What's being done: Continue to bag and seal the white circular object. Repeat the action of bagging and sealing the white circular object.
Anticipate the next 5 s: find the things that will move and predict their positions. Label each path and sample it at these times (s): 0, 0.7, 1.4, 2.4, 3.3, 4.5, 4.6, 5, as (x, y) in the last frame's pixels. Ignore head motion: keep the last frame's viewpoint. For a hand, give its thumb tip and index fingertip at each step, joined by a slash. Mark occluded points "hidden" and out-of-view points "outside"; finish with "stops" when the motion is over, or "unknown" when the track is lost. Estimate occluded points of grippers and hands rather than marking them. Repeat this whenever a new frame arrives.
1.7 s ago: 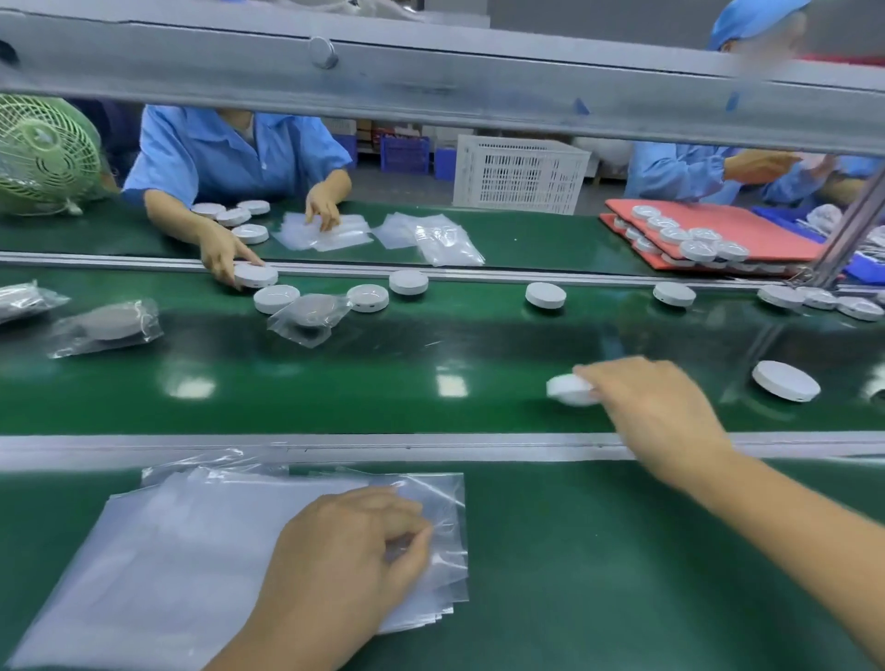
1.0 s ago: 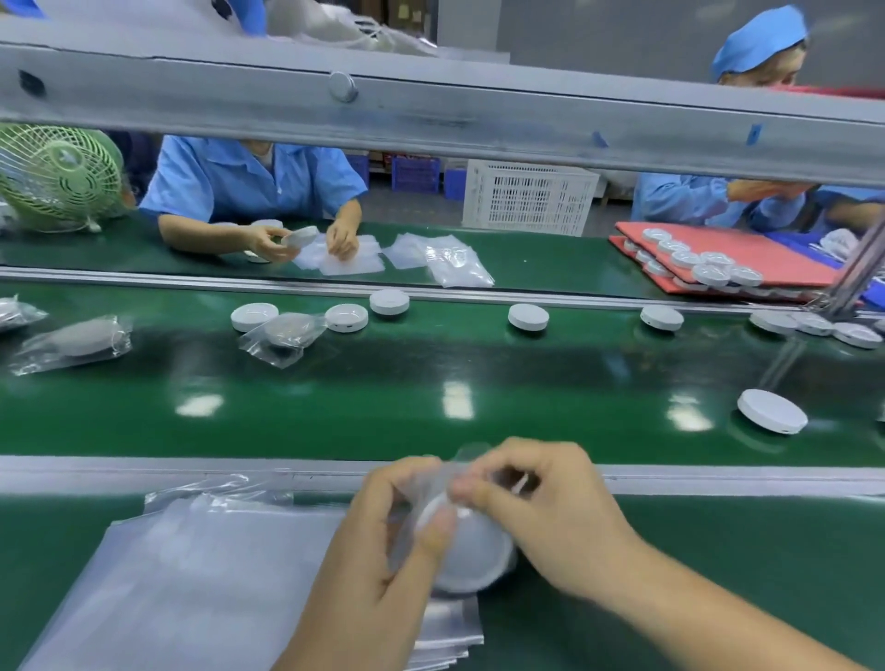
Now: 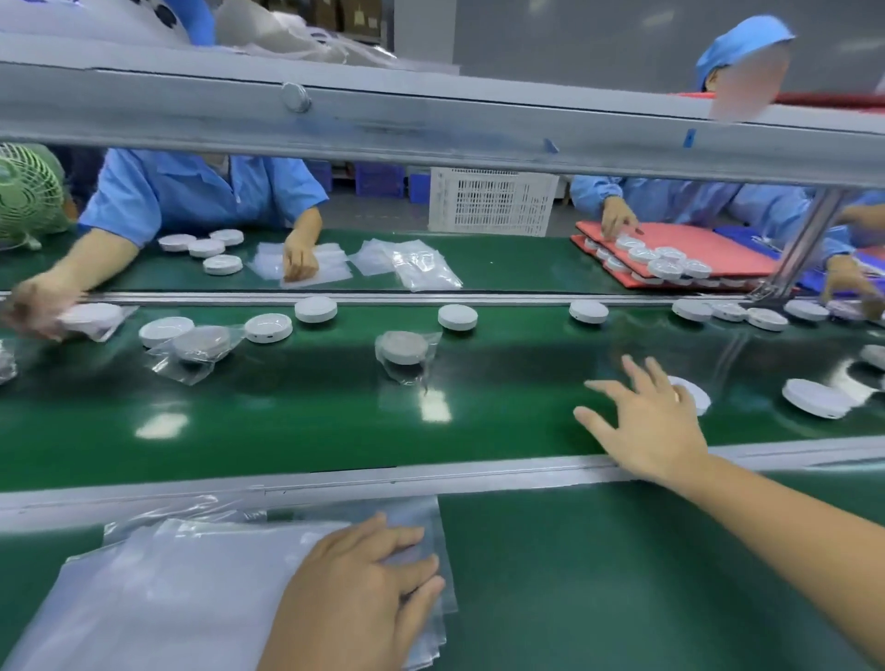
white round disc: (683, 397) (453, 532) (432, 379) (264, 347) stops
white round disc: (816, 398) (816, 398) (816, 398) (816, 398) (816, 398) (317, 566) (340, 483) (428, 338)
clear plastic bag: (409, 542) (394, 556) (430, 379) (268, 346) stops
clear plastic bag: hidden hidden hidden (396, 560) (396, 560) (370, 547) (370, 477) (423, 335)
left hand: (447, 628)/(452, 611) (411, 546)/(421, 546) (434, 524)/(419, 456) (421, 588)/(419, 558) (413, 571)/(420, 566) (394, 514)/(382, 481) (403, 517)/(375, 445) (243, 552)/(427, 559)
right hand: (579, 408)/(590, 386) (465, 537)/(449, 523) (436, 357)/(439, 354) (423, 541)/(411, 522) (492, 454)/(484, 436) (392, 562)/(396, 524) (406, 473)/(411, 459) (459, 345)/(447, 360)

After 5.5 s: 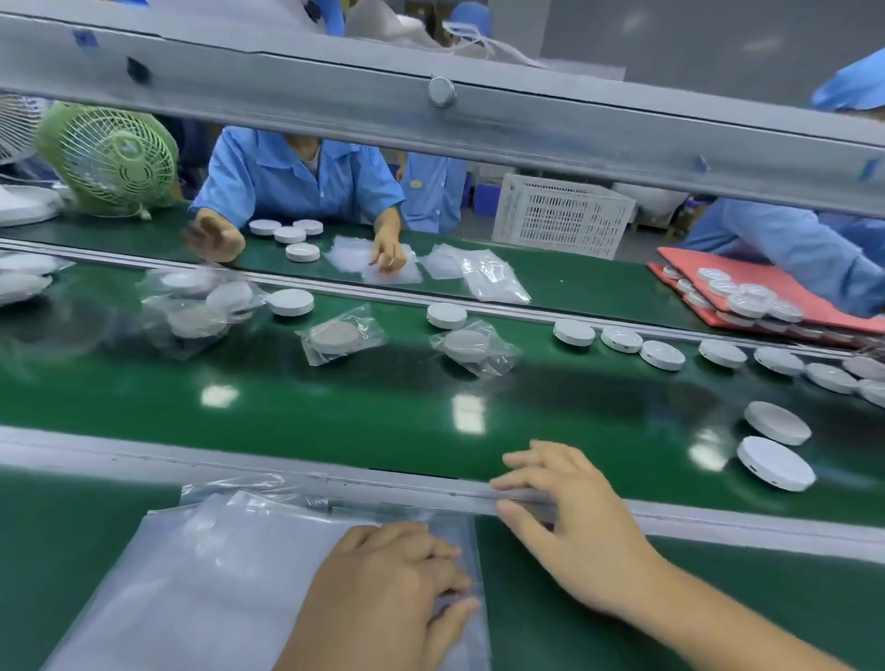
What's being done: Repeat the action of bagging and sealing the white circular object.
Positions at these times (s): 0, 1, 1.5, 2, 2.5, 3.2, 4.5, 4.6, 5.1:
white round disc: (774, 463) (721, 453) (554, 642) (530, 621) (484, 367) (423, 359) stops
white round disc: (777, 422) (777, 422) (777, 422) (777, 422) (777, 422) hidden (510, 538) (515, 429) (499, 351)
clear plastic bag: (442, 567) (452, 595) (479, 632) (509, 611) (477, 363) (424, 360) stops
clear plastic bag: hidden hidden hidden hidden (444, 572) (435, 572) (500, 532) (507, 421) (498, 353)
clear plastic bag: hidden hidden hidden hidden hidden hidden hidden (485, 585) (471, 571)
left hand: (487, 648)/(479, 626) (472, 618)/(472, 623) (492, 581)/(502, 559) (470, 526)/(470, 498) (490, 653)/(482, 643) (471, 582)/(476, 562) (504, 574)/(486, 491) (500, 580)/(504, 510) (509, 631)/outside
right hand: (499, 505)/(489, 490) (714, 466)/(706, 435) (545, 582)/(521, 564) (485, 548)/(479, 500) (515, 367)/(497, 372) (569, 391)/(595, 383) (483, 488)/(489, 487) (506, 401)/(508, 400) (546, 411)/(558, 394)

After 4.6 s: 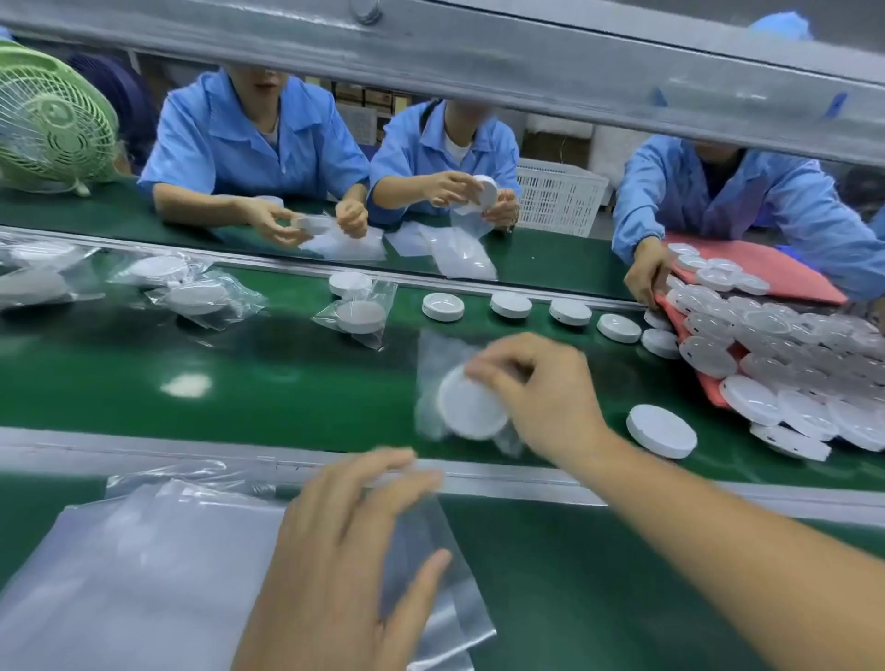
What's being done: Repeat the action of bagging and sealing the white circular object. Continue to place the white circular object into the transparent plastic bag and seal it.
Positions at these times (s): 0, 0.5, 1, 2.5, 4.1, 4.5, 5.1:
white round disc: (473, 401) (5, 331) stops
white round disc: (661, 430) (661, 430) (577, 492) (475, 327) (330, 324) stops
white round disc: hidden (756, 445) (756, 445) hidden (441, 368) (405, 345) (405, 345)
clear plastic bag: (466, 394) (1, 335) stops
clear plastic bag: (436, 567) (426, 552) (416, 564) (469, 327) (330, 328) stops
clear plastic bag: hidden hidden hidden (411, 544) (436, 364) (408, 348) (408, 348)
left hand: (453, 561)/(457, 486) (464, 614)/(459, 660) (439, 651)/(441, 635) (450, 614)/(461, 620) (444, 537)/(430, 451) (450, 636)/(443, 608) (440, 617)/(423, 585)
right hand: (467, 374)/(468, 372) (514, 386)/(527, 369) (558, 495)/(538, 463) (487, 339)/(470, 330) (478, 356)/(470, 352) (435, 386)/(433, 368) (559, 509)/(507, 461)

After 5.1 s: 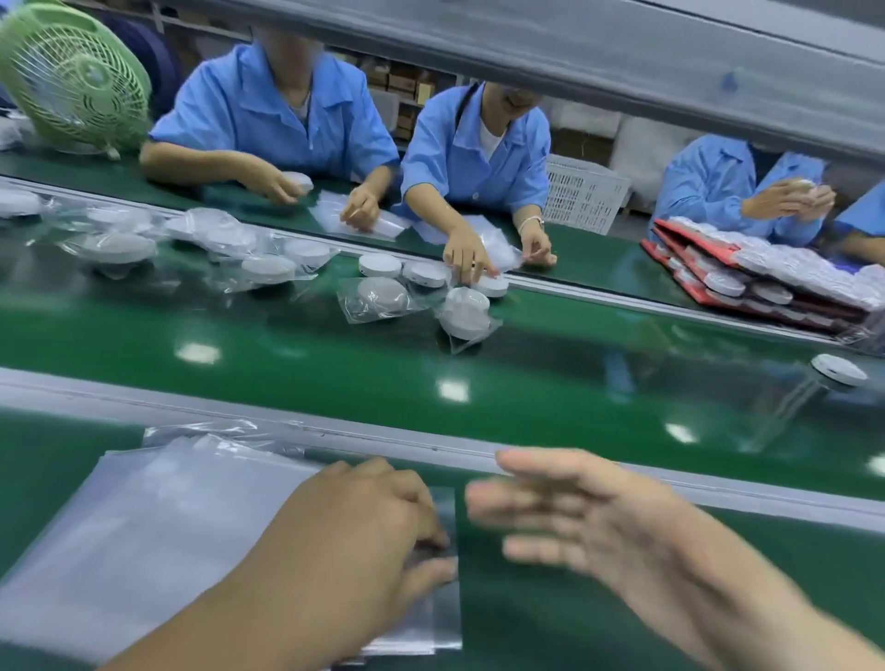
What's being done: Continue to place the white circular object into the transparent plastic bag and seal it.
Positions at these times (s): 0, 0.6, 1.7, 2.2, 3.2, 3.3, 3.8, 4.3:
left hand: (466, 579)/(446, 550) (475, 576)/(482, 531) (439, 468)/(481, 565) (430, 515)/(494, 522) (400, 559)/(476, 540) (412, 533)/(486, 517) (410, 555)/(468, 575) (490, 579)/(421, 624)
right hand: (593, 483)/(539, 437) (483, 615)/(459, 492) (542, 491)/(526, 567) (559, 491)/(503, 510) (524, 513)/(492, 551) (516, 513)/(488, 553) (499, 508)/(492, 565) (510, 490)/(606, 575)

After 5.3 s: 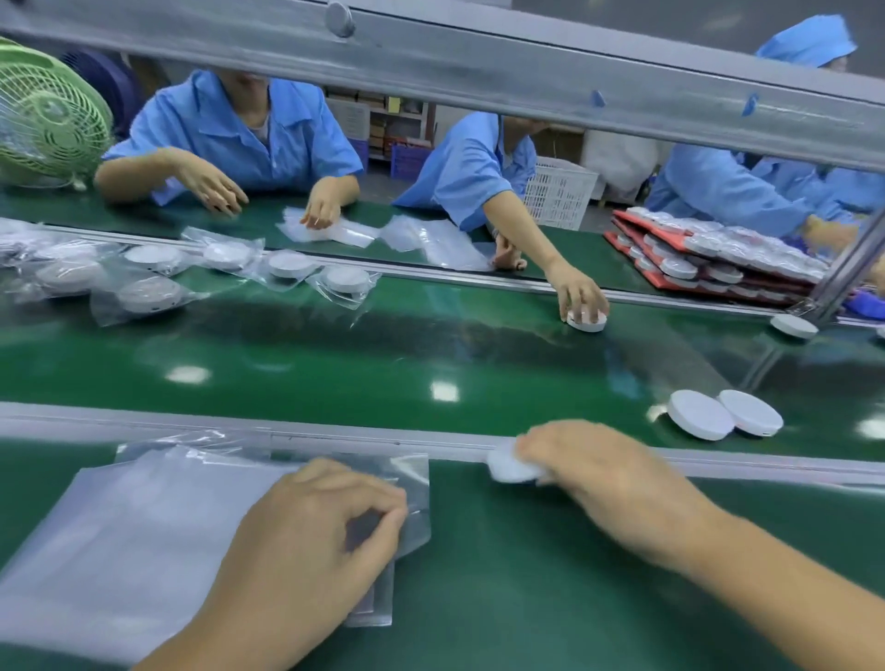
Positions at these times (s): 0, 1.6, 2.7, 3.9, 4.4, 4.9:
white round disc: (519, 463) (217, 269) stops
white round disc: (700, 414) (700, 414) (378, 505) (325, 294) stops
white round disc: (750, 412) (750, 412) (750, 412) (577, 400) (413, 491) (403, 431)
clear plastic bag: (389, 501) (212, 275) stops
clear plastic bag: hidden (356, 477) (366, 523) (324, 298) stops
clear plastic bag: hidden hidden hidden (345, 481) (375, 468) (387, 385)
left hand: (404, 525)/(413, 531) (418, 573)/(415, 577) (435, 546)/(441, 481) (394, 572)/(390, 565) (420, 501)/(431, 483) (412, 475)/(392, 419)
right hand: (537, 462)/(509, 457) (513, 386)/(531, 365) (424, 522)/(421, 492) (549, 403)/(554, 368) (437, 492)/(432, 482) (423, 415)/(418, 406)

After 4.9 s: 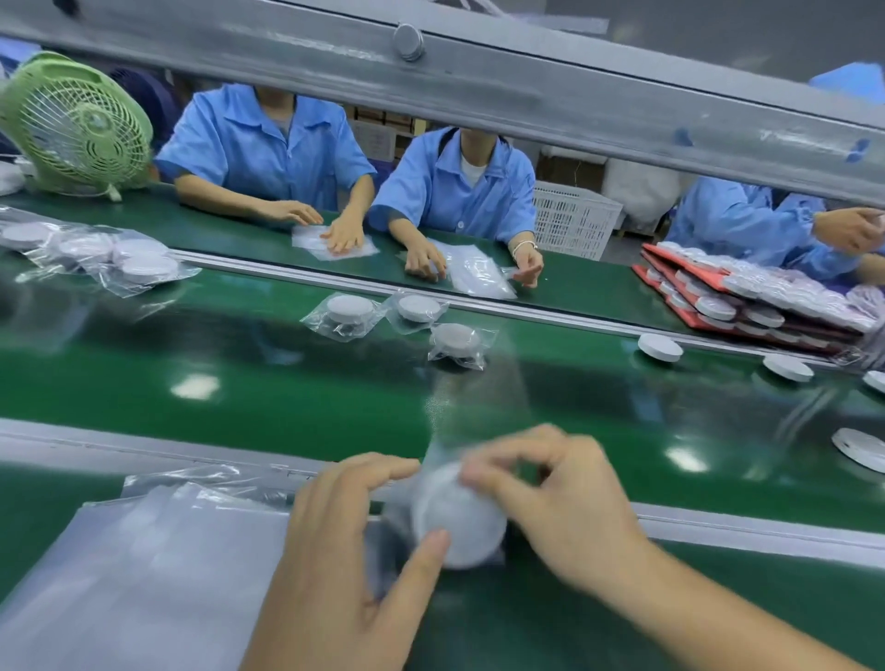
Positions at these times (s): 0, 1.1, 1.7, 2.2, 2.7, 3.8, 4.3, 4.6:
white round disc: (459, 516) (464, 371) stops
clear plastic bag: (459, 477) (464, 377) stops
left hand: (453, 551)/(432, 481) (432, 652)/(430, 604) (430, 618)/(431, 598) (432, 621)/(435, 601) (434, 623)/(435, 601) (431, 618)/(436, 604) (436, 633)/(440, 617) (430, 668)/(418, 658)
right hand: (462, 473)/(457, 462) (435, 580)/(428, 535) (438, 575)/(434, 544) (443, 573)/(436, 541) (446, 569)/(438, 546) (447, 568)/(440, 545) (454, 562)/(444, 541) (590, 434)/(615, 389)

